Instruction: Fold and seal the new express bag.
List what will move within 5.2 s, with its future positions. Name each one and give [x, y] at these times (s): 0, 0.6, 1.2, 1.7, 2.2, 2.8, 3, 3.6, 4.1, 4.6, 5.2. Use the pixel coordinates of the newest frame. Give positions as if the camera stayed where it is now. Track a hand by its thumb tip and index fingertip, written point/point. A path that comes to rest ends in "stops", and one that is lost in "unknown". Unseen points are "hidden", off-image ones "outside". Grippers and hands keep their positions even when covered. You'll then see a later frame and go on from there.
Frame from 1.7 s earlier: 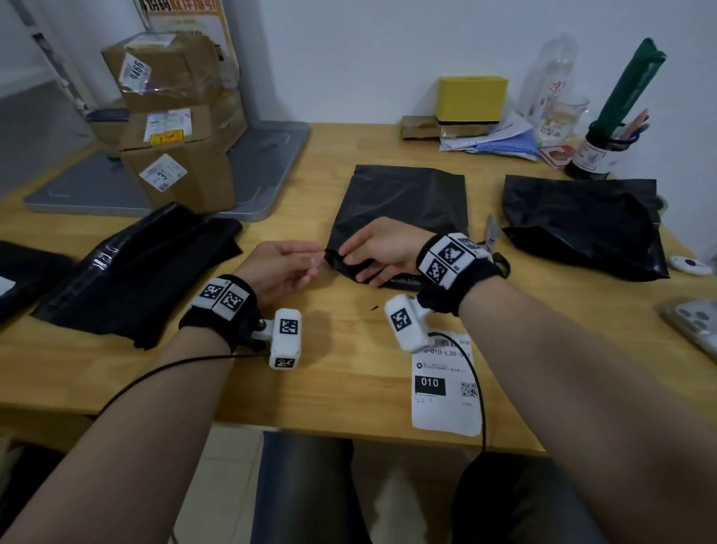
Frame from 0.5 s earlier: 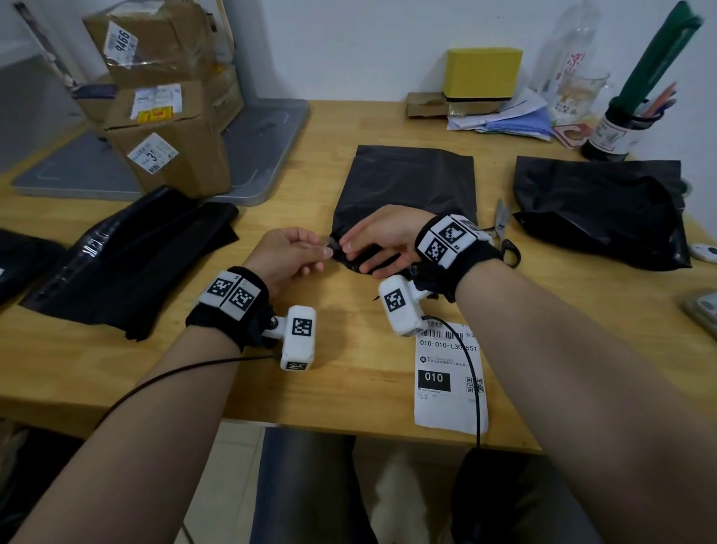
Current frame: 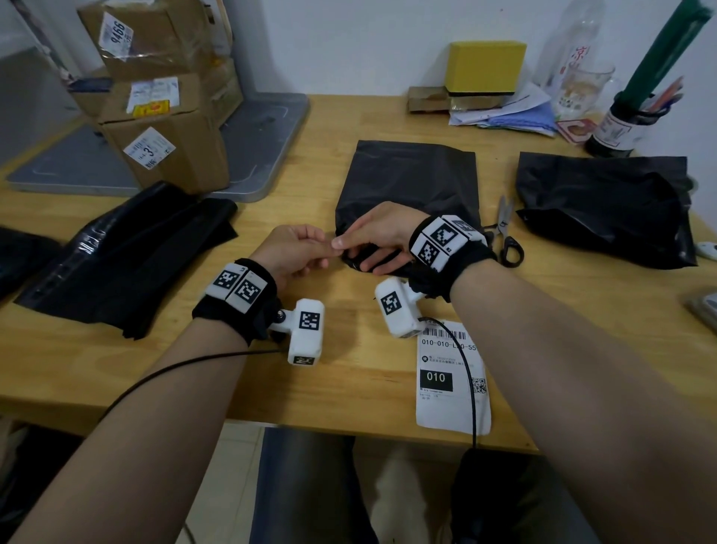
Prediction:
flat black express bag: [409, 193] [409, 194] [408, 196] [408, 199] [408, 207] [411, 212] [412, 213] [415, 210] [437, 212] stops
clear plastic adhesive liner strip: hidden hidden hidden [352, 255] [381, 264] [415, 270] [427, 270] [453, 276] [505, 283] [549, 257] [537, 238]
left hand: [344, 245]/[327, 239] [342, 250]/[323, 242] [332, 243]/[327, 247] [336, 244]/[331, 252] [329, 252]/[324, 253] [330, 260]/[322, 259] [330, 260]/[321, 259] [325, 257]/[324, 253] [424, 242]/[427, 229] [453, 245]/[464, 228] [449, 254]/[461, 242]
right hand: [330, 244]/[339, 244] [344, 242]/[348, 246] [350, 245]/[353, 250] [360, 245]/[365, 253] [397, 254]/[401, 263] [442, 264]/[441, 274] [458, 265]/[456, 271] [490, 268]/[488, 271] [529, 287]/[532, 292] [598, 245]/[589, 245] [538, 278]/[556, 292]

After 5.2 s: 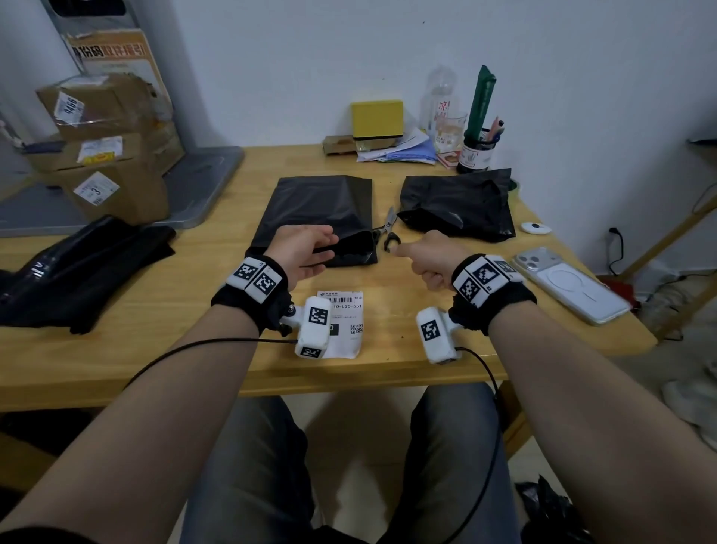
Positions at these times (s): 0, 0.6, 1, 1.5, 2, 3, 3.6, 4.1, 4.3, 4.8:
flat black express bag: [320, 213] [314, 205] [314, 205] [315, 216] [312, 215] [308, 224] stops
clear plastic adhesive liner strip: [381, 218] [370, 207] hidden hidden hidden hidden [389, 238] [391, 241] [392, 243] [372, 244]
left hand: [327, 237]/[335, 228] [370, 238]/[374, 242] [352, 218]/[351, 221] [261, 230]/[260, 228] [253, 236]/[256, 231] [238, 257]/[255, 255] [246, 250]/[255, 251] [252, 250]/[251, 255] [251, 253]/[247, 260] [251, 264]/[235, 272]
right hand: [395, 249]/[408, 257] [375, 173]/[370, 185] [343, 196]/[358, 225] [402, 229]/[399, 221] [363, 216]/[368, 224] [371, 247]/[365, 249] [375, 247]/[375, 256] [367, 246]/[382, 254] [369, 250]/[383, 253] [367, 256]/[382, 256]

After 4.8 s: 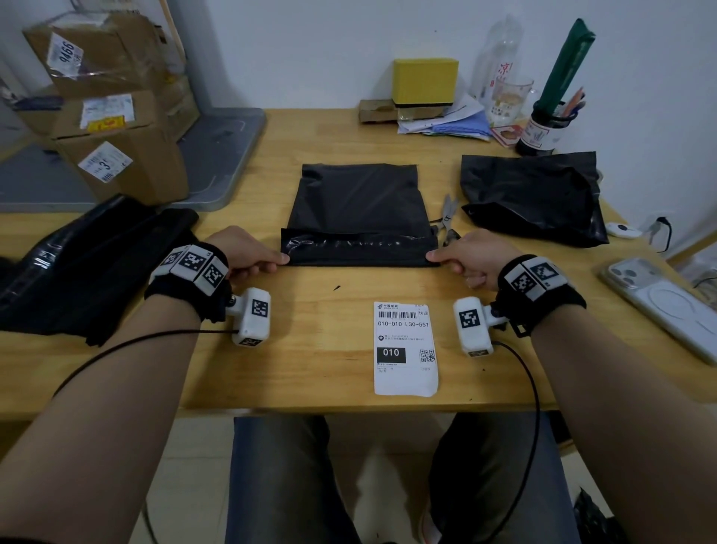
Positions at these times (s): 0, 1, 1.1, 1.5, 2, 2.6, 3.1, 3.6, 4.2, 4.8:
clear plastic adhesive liner strip: [437, 245] [388, 246] [389, 251] [382, 252] [386, 257] [396, 231] hidden hidden hidden [396, 235]
left hand: [290, 262]/[273, 271] [352, 219]/[358, 237] [352, 221]/[358, 238] [349, 223]/[357, 238] [302, 226]/[314, 241] [288, 194]/[308, 209] [351, 227]/[361, 242] [348, 229]/[362, 243] [300, 232]/[316, 244] [350, 219]/[353, 236]
right hand: [427, 258]/[446, 259] [365, 212]/[357, 237] [365, 211]/[357, 236] [353, 230]/[348, 253] [361, 232]/[355, 252] [377, 215]/[380, 233] [353, 206]/[351, 225] [377, 226]/[377, 248] [411, 236]/[410, 251] [372, 205]/[367, 228]

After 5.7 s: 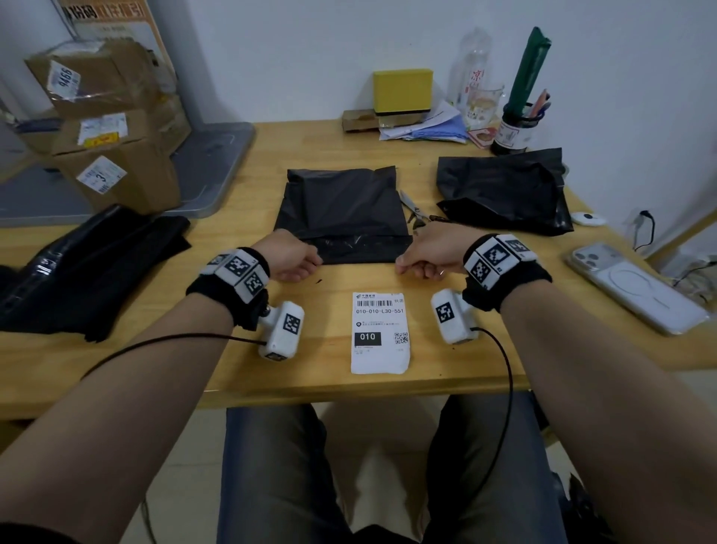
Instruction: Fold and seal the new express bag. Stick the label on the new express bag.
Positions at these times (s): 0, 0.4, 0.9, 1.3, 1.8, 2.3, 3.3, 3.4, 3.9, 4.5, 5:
white shipping label: [380, 333] [380, 333] [379, 333] [382, 332] [384, 309] [358, 211] [341, 179] [340, 182] [341, 192] stops
left hand: [317, 252]/[320, 263] [359, 285]/[349, 289] [368, 295]/[365, 291] [365, 292]/[360, 278] [362, 258]/[346, 246] [336, 178]/[321, 165] [331, 159]/[318, 150] [334, 162]/[321, 154] [333, 177]/[320, 172] [334, 179]/[321, 176] [333, 184]/[325, 182]
right hand: [397, 262]/[401, 275] [398, 277]/[401, 288] [399, 269]/[402, 278] [384, 285]/[418, 282] [392, 298]/[405, 301] [375, 223]/[383, 247] [359, 202]/[360, 216] [355, 204]/[357, 218] [355, 211]/[360, 222] [352, 213]/[359, 224] [356, 217]/[373, 227]

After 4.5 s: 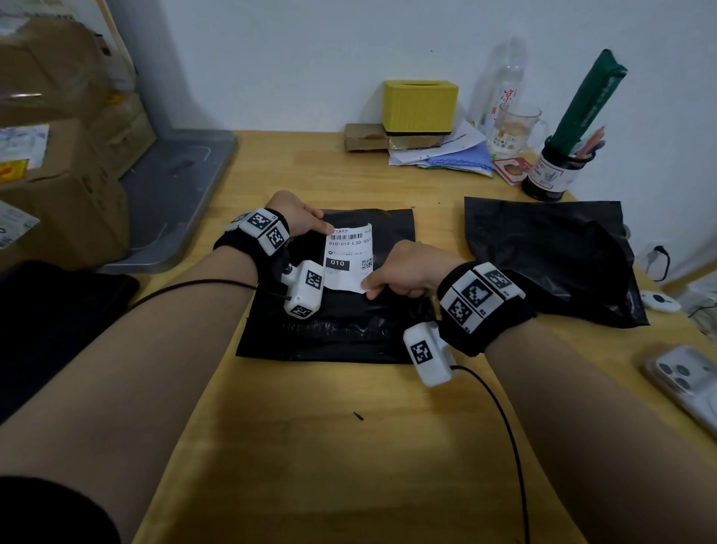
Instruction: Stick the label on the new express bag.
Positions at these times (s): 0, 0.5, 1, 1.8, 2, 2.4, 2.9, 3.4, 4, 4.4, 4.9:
flat black express bag: [339, 289] [339, 289] [339, 289] [339, 289] [345, 288] [341, 290] [346, 295] stops
white shipping label: [348, 258] [349, 259] [351, 264] [358, 262] [358, 263] [350, 262] [353, 268] [365, 274] [358, 271] [353, 274] [353, 274]
clear plastic adhesive liner strip: hidden hidden hidden [412, 295] [412, 297] [414, 303] [423, 292] [418, 291] [412, 289] [410, 281] [411, 281]
left hand: [337, 227]/[321, 222] [336, 233]/[326, 231] [312, 255]/[307, 240] [345, 217]/[355, 247] [333, 191]/[345, 231] [313, 185]/[324, 213] [297, 212]/[314, 231] [363, 211]/[369, 239] [326, 218]/[350, 235] [328, 251]/[343, 271] [325, 274]/[332, 301]
right hand: [362, 282]/[370, 298] [366, 287]/[388, 303] [375, 288]/[392, 305] [406, 222]/[407, 235] [407, 226]/[406, 239] [406, 234]/[406, 245] [413, 224]/[414, 235] [412, 233]/[416, 242] [399, 216]/[397, 231] [382, 233]/[385, 251] [381, 233]/[385, 252]

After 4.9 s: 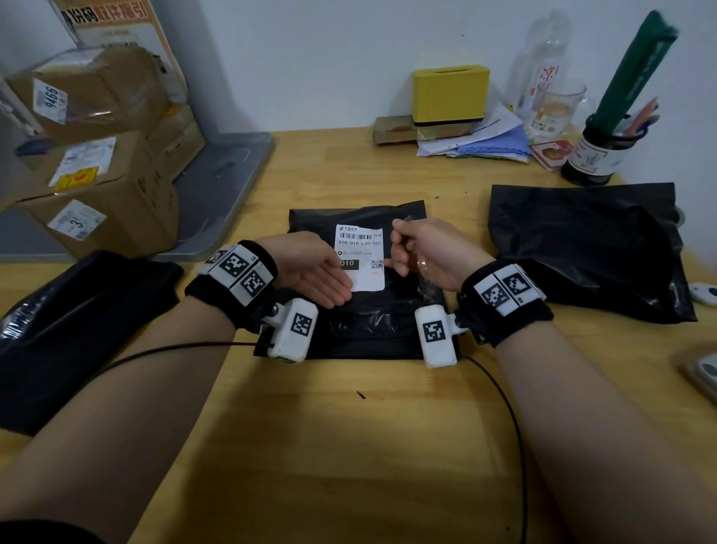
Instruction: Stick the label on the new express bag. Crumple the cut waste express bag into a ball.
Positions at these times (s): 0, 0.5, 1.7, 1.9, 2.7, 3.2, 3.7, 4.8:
wrinkled cut black express bag: [590, 249] [590, 249] [590, 249] [590, 249] [590, 249] [590, 249] [590, 249] [484, 210]
clear plastic adhesive liner strip: [422, 269] [428, 281] [437, 279] [448, 287] [429, 318] [403, 267] [446, 259] [444, 220]
left hand: [339, 262]/[346, 288] [370, 242]/[389, 264] [335, 224]/[340, 225] [334, 231]/[347, 228] [437, 302]/[430, 316] [366, 250]/[374, 253] [446, 225]/[447, 230] [439, 229]/[448, 232]
right hand: [394, 222]/[395, 240] [400, 219]/[404, 238] [398, 215]/[398, 238] [406, 219]/[405, 246] [419, 222]/[381, 253] [436, 232]/[423, 250] [445, 256]/[445, 260] [525, 199]/[507, 198]

